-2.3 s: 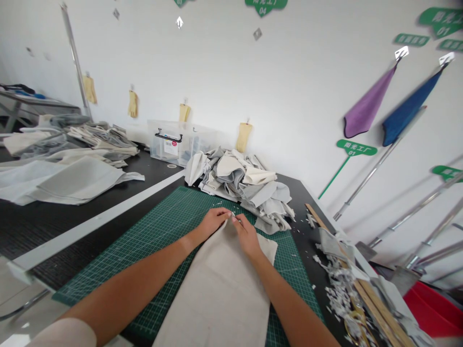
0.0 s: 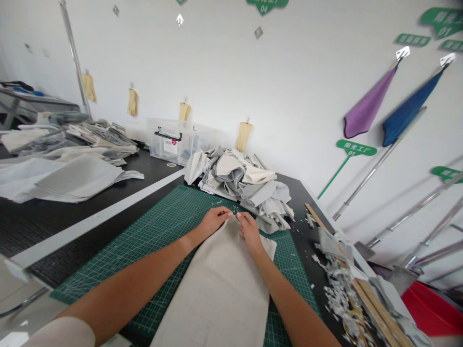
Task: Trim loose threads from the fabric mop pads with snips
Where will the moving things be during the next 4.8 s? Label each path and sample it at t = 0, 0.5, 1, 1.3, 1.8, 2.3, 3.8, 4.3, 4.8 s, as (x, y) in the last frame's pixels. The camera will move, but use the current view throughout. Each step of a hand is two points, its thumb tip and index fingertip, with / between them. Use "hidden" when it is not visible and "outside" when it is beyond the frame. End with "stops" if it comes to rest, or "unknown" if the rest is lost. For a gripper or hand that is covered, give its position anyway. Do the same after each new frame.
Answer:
off-white fabric mop pad: (219, 288) (221, 287) (222, 265) (241, 231) (258, 242) (234, 269) (230, 269) stops
blue-handled thread snips: (239, 217) (241, 218) (276, 197) (340, 186) (381, 217) hidden (220, 219) stops
left hand: (232, 214)/(234, 217) (235, 216)/(235, 215) (234, 229)/(236, 229) (214, 222)/(213, 224) (198, 201)/(204, 200) (207, 217)/(201, 219) (208, 215)/(208, 219) (210, 215)/(210, 218) (209, 215)/(211, 216)
right hand: (239, 213)/(237, 218) (237, 215)/(236, 220) (267, 195)/(268, 198) (323, 186)/(325, 189) (359, 215)/(385, 239) unknown

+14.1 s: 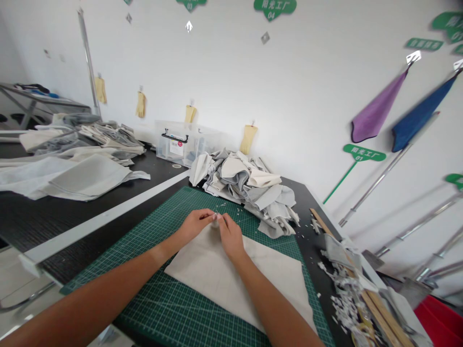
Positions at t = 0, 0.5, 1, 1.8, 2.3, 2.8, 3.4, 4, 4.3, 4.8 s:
off-white fabric mop pad: (234, 274) (234, 275) (234, 275) (234, 273) (236, 266) (258, 248) (264, 237) (259, 240) (259, 241) (250, 216)
blue-handled thread snips: (223, 219) (222, 221) (221, 220) (226, 218) (239, 207) (295, 186) (336, 184) (329, 186) (325, 189) (387, 185)
left hand: (216, 217)/(218, 219) (215, 218)/(217, 219) (216, 219)/(216, 222) (216, 216)/(217, 218) (219, 226)/(220, 227) (215, 221)/(215, 225) (213, 193)/(212, 195) (219, 190)/(218, 195) (219, 187)/(219, 190) (209, 146)/(206, 148)
right hand: (221, 217)/(219, 225) (218, 218)/(218, 224) (218, 219)/(218, 225) (221, 216)/(220, 221) (232, 206)/(232, 213) (284, 183)/(282, 189) (320, 182)/(322, 190) (315, 187)/(314, 192) (309, 189)/(312, 196) (354, 181)/(355, 183)

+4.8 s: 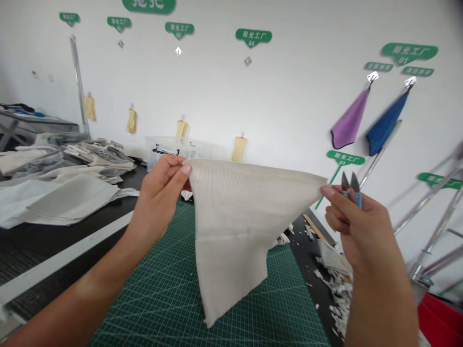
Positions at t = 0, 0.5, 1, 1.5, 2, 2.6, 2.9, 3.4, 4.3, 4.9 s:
off-white fabric mop pad: (235, 231) (250, 243) (224, 278) (219, 298) (218, 304) stops
blue-handled thread snips: (352, 193) (446, 205) (273, 217) (232, 228) (233, 231) (230, 229) (228, 229) stops
left hand: (193, 167)/(191, 168) (178, 114)/(185, 118) (214, 203)/(213, 206) (223, 229)/(223, 232) (222, 231)/(222, 233) (220, 226)/(221, 227) stops
right hand: (326, 190)/(329, 192) (390, 202)/(411, 213) (267, 220)/(271, 226) (228, 227)/(224, 224) (227, 230)/(226, 233) (228, 229)/(226, 236) (230, 230)/(227, 239) (228, 230)/(228, 240) stops

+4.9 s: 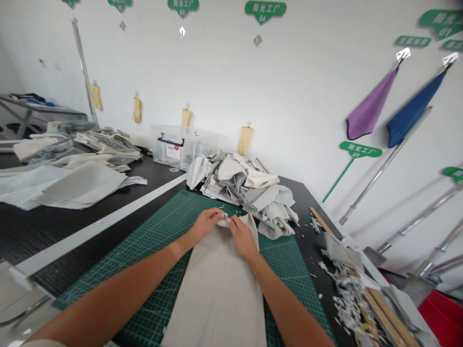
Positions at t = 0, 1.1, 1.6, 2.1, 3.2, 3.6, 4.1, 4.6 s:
off-white fabric mop pad: (221, 287) (221, 288) (221, 287) (221, 286) (242, 225) (278, 218) (277, 214) (282, 223)
blue-handled thread snips: (229, 219) (229, 219) (231, 220) (236, 218) (328, 185) (423, 187) (408, 188) (412, 190)
left hand: (224, 215)/(226, 217) (225, 217)/(226, 219) (225, 217)/(227, 219) (226, 216)/(228, 218) (222, 217)/(224, 209) (214, 192)/(219, 188) (214, 191)/(223, 196) (219, 191)/(227, 196)
right hand: (231, 221)/(230, 228) (231, 221)/(231, 228) (232, 221)/(231, 228) (231, 217)/(230, 219) (310, 181)/(313, 185) (385, 183)/(404, 201) (376, 186)/(395, 201) (378, 189)/(398, 205)

